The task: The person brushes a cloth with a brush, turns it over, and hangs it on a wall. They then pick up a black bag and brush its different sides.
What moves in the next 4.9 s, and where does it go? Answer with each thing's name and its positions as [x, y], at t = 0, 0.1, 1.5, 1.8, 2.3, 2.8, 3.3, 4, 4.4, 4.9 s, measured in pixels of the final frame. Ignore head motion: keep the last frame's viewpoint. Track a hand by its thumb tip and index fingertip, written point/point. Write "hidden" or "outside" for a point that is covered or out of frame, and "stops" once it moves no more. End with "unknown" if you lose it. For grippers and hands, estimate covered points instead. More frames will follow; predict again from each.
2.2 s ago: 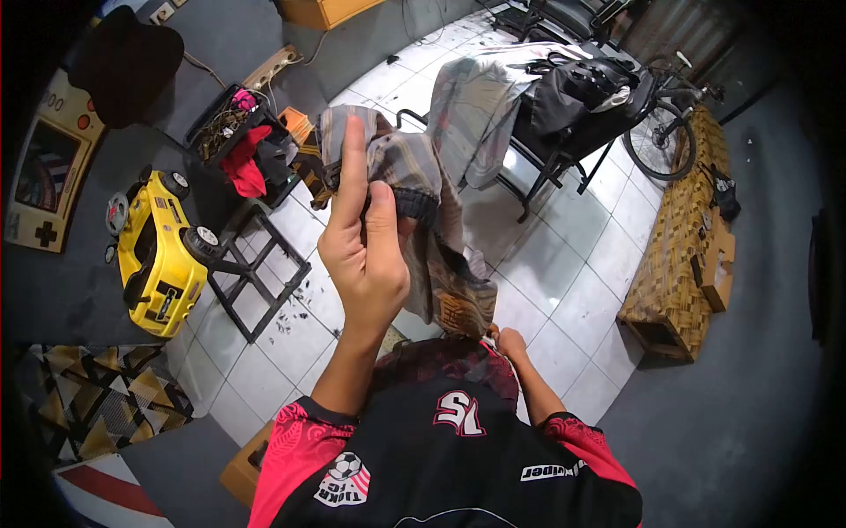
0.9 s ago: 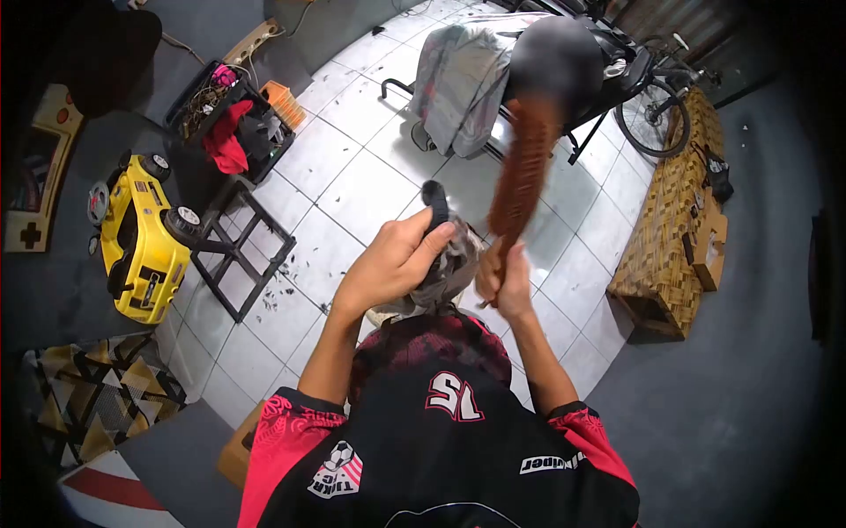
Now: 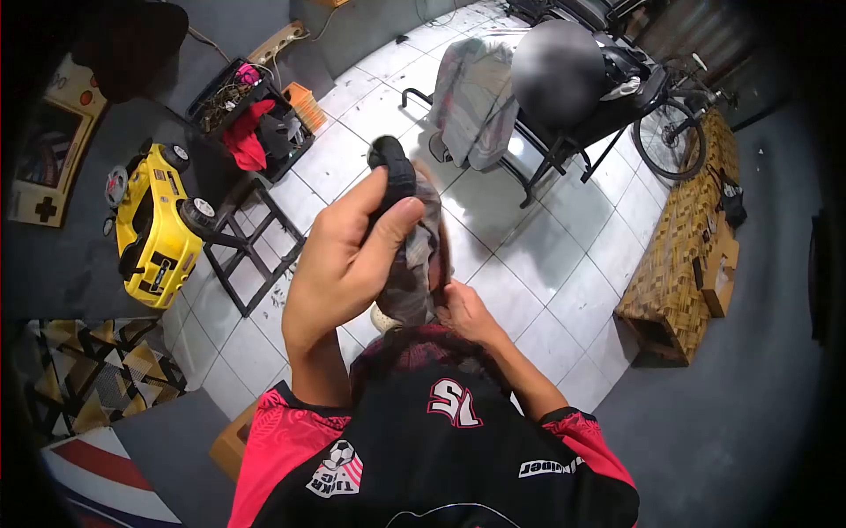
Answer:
grey and orange striped cloth: [412, 244] [392, 232] [400, 197] [359, 219] [400, 203] [360, 214] [354, 196] [384, 222] [347, 213] [360, 211]
wooden hand brush: [440, 244] [439, 278] [430, 166] [446, 237] [439, 174] [480, 291] [418, 242] [422, 240] [440, 293] [421, 230]
left hand: [409, 203]/[412, 200] [364, 189]/[375, 156] [381, 167]/[389, 161] [301, 173]/[307, 140] [364, 159]/[371, 137] [269, 168]/[258, 139] [313, 155]/[315, 136] [355, 180]/[348, 158] [282, 162]/[268, 137] [322, 172]/[315, 154]
right hand: [447, 286]/[433, 298] [441, 295]/[443, 296] [452, 255]/[429, 260] [461, 301]/[471, 303] [471, 254]/[453, 235] [484, 301]/[490, 308] [438, 282]/[438, 279] [442, 264]/[440, 246] [460, 309]/[469, 308] [439, 253]/[443, 238]

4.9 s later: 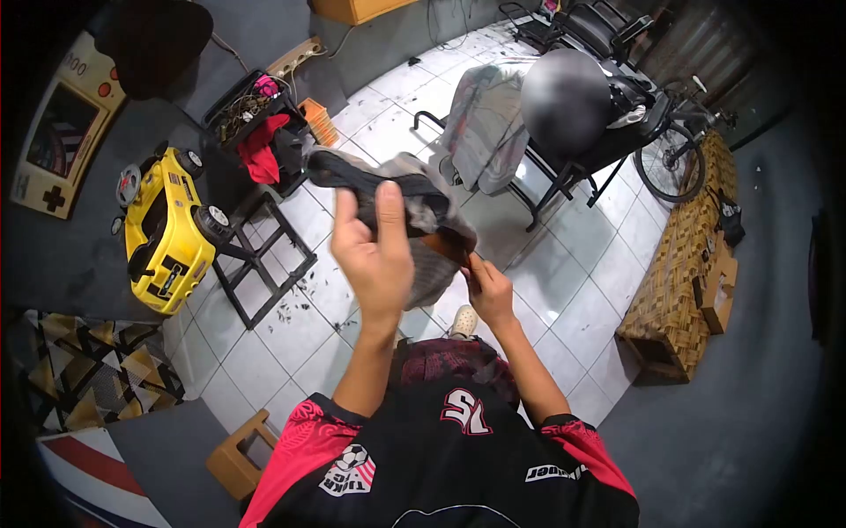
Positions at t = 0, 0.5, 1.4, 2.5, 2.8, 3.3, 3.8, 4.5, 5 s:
grey and orange striped cloth: [423, 224] [387, 224] [282, 290] [417, 233] [428, 240] [486, 250] [479, 231] [454, 211] [477, 174]
wooden hand brush: [449, 248] [449, 315] [424, 271] [463, 205] [480, 322] [505, 209] [496, 280] [489, 319] [472, 175]
left hand: [391, 185]/[381, 168] [341, 170]/[318, 146] [241, 246]/[230, 214] [400, 194]/[426, 165] [372, 180]/[390, 131] [494, 197]/[502, 184] [430, 178]/[463, 147] [385, 132]/[407, 107] [406, 111]/[430, 115]
right hand: [465, 270]/[470, 256] [484, 334]/[502, 334] [443, 296]/[451, 316] [460, 272]/[446, 284] [484, 326]/[496, 333] [505, 263]/[489, 282] [505, 304]/[512, 314] [492, 324]/[506, 332] [491, 246]/[469, 259]

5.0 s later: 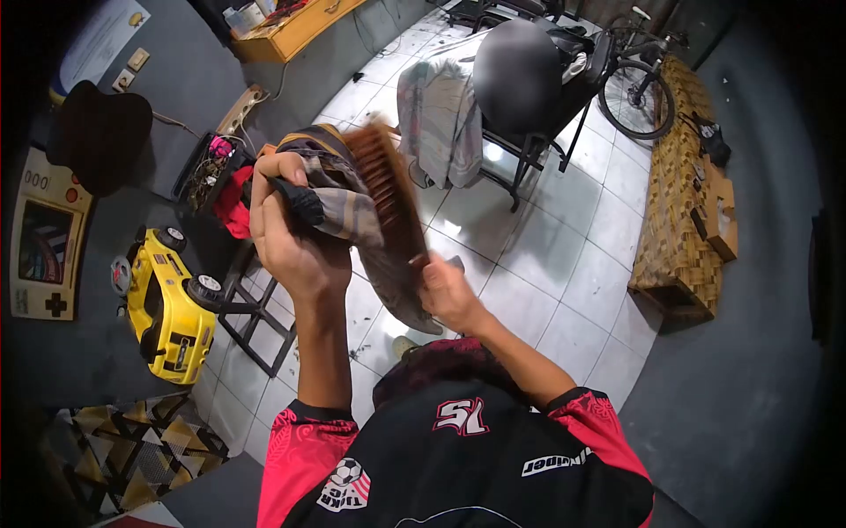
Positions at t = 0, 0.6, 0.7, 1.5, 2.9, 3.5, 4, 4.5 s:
grey and orange striped cloth: [357, 218] [346, 229] [363, 228] [370, 225] [320, 245] [309, 227] [313, 248] [279, 264]
wooden hand brush: [393, 198] [438, 238] [436, 184] [446, 203] [474, 293] [394, 301] [391, 234] [465, 298]
left hand: [270, 186]/[289, 182] [253, 173]/[257, 204] [330, 145]/[289, 198] [320, 157]/[287, 204] [177, 234]/[174, 238] [168, 213]/[165, 216] [199, 223]/[195, 230] [144, 257]/[137, 262]
right hand: [429, 265]/[416, 280] [467, 272]/[471, 284] [458, 254]/[442, 274] [464, 261]/[460, 278] [479, 305]/[487, 313] [432, 317]/[440, 318] [435, 273]/[434, 299] [475, 300]/[489, 306]

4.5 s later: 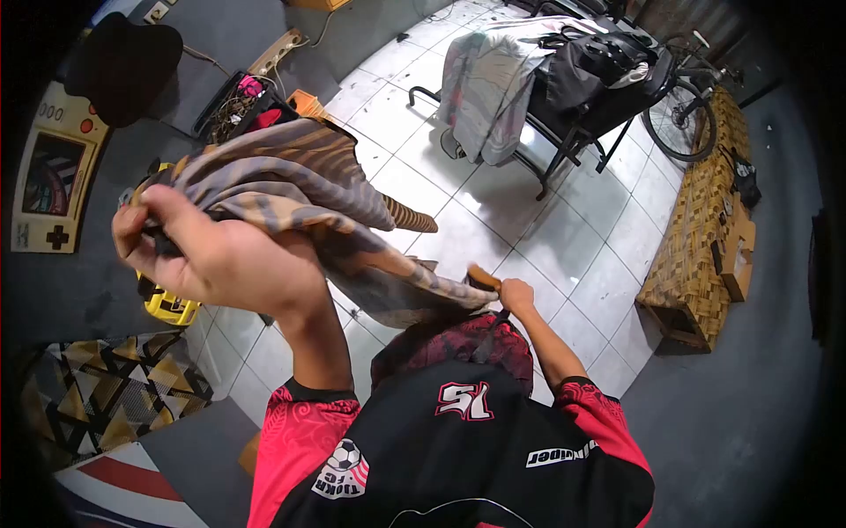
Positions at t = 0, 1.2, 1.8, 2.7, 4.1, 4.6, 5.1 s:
grey and orange striped cloth: [324, 218] [386, 227] [476, 263] [407, 226] [336, 189] [387, 220] [301, 209]
wooden hand brush: [484, 279] [443, 174] [512, 137] [507, 277] hidden [484, 191] [501, 298]
left hand: [151, 191]/[142, 196] [276, 163]/[276, 159] [496, 238]/[480, 220] [341, 188]/[353, 163] [83, 162]/[129, 120] [254, 133]/[279, 116] [158, 163]/[167, 135]
right hand: [494, 283]/[506, 291] [442, 260]/[448, 232] [481, 241]/[498, 211] [518, 293]/[527, 303] [488, 290]/[495, 288] [506, 240]/[497, 269] [505, 298]/[521, 305]

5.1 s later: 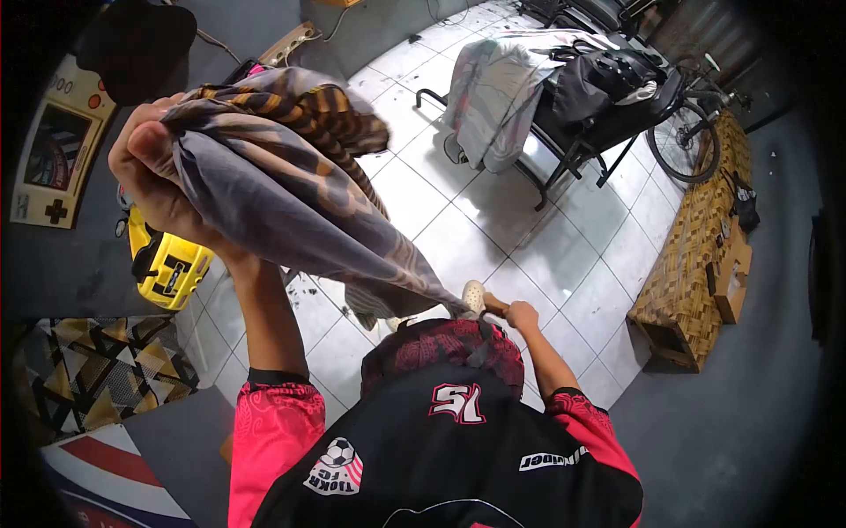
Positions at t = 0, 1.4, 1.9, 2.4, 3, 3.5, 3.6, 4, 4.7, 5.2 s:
grey and orange striped cloth: [304, 198] [440, 234] [423, 248] [407, 233] [421, 253] [447, 270] [440, 271] [420, 243] [400, 264] [440, 281]
wooden hand brush: [493, 305] [473, 252] [507, 244] [467, 287] [454, 202] [525, 157] [491, 174] [494, 307] [460, 207] [494, 151]
left hand: [167, 139]/[177, 113] [465, 133]/[446, 131] [452, 160]/[424, 152] [410, 126]/[396, 139] [464, 187]/[443, 163] [415, 250]/[406, 248] [427, 228]/[419, 225] [340, 154]/[340, 158] [364, 199]/[367, 176] [414, 312]/[418, 303]
right hand: [497, 305]/[512, 313] [486, 266]/[481, 288] [523, 278]/[520, 295] [488, 303]/[497, 309] [464, 264]/[469, 252] [533, 223]/[530, 237] [514, 249]/[499, 269] [497, 313]/[506, 321] [490, 260]/[496, 255] [499, 198]/[514, 208]

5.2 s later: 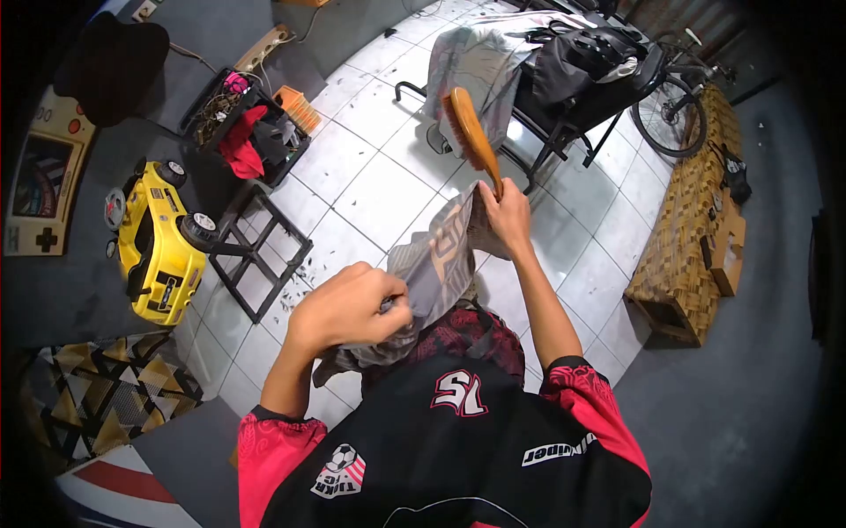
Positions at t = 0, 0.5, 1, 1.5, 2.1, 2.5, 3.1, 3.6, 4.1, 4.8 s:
grey and orange striped cloth: [426, 275] [406, 290] [333, 245] [381, 248] [351, 259] [362, 251] [365, 241] [313, 247] [387, 250] [369, 251]
wooden hand brush: [473, 139] [432, 174] [479, 294] [438, 149] [479, 277] [381, 217] [435, 212] [425, 258] [451, 171] [444, 211]
left hand: [399, 310]/[404, 300] [381, 267]/[381, 262] [218, 204]/[225, 174] [323, 258]/[345, 250] [253, 227]/[272, 253] [311, 205]/[320, 208] [313, 222]/[263, 206] [203, 267]/[161, 280] [338, 213]/[283, 215] [322, 160]/[302, 154]
right hand: [481, 186]/[498, 195] [468, 228]/[463, 254] [483, 294]/[496, 300] [476, 226]/[461, 246] [493, 286]/[503, 289] [443, 269]/[428, 266] [463, 249]/[461, 263] [448, 276]/[459, 277] [477, 225]/[462, 248] [472, 245]/[469, 264]

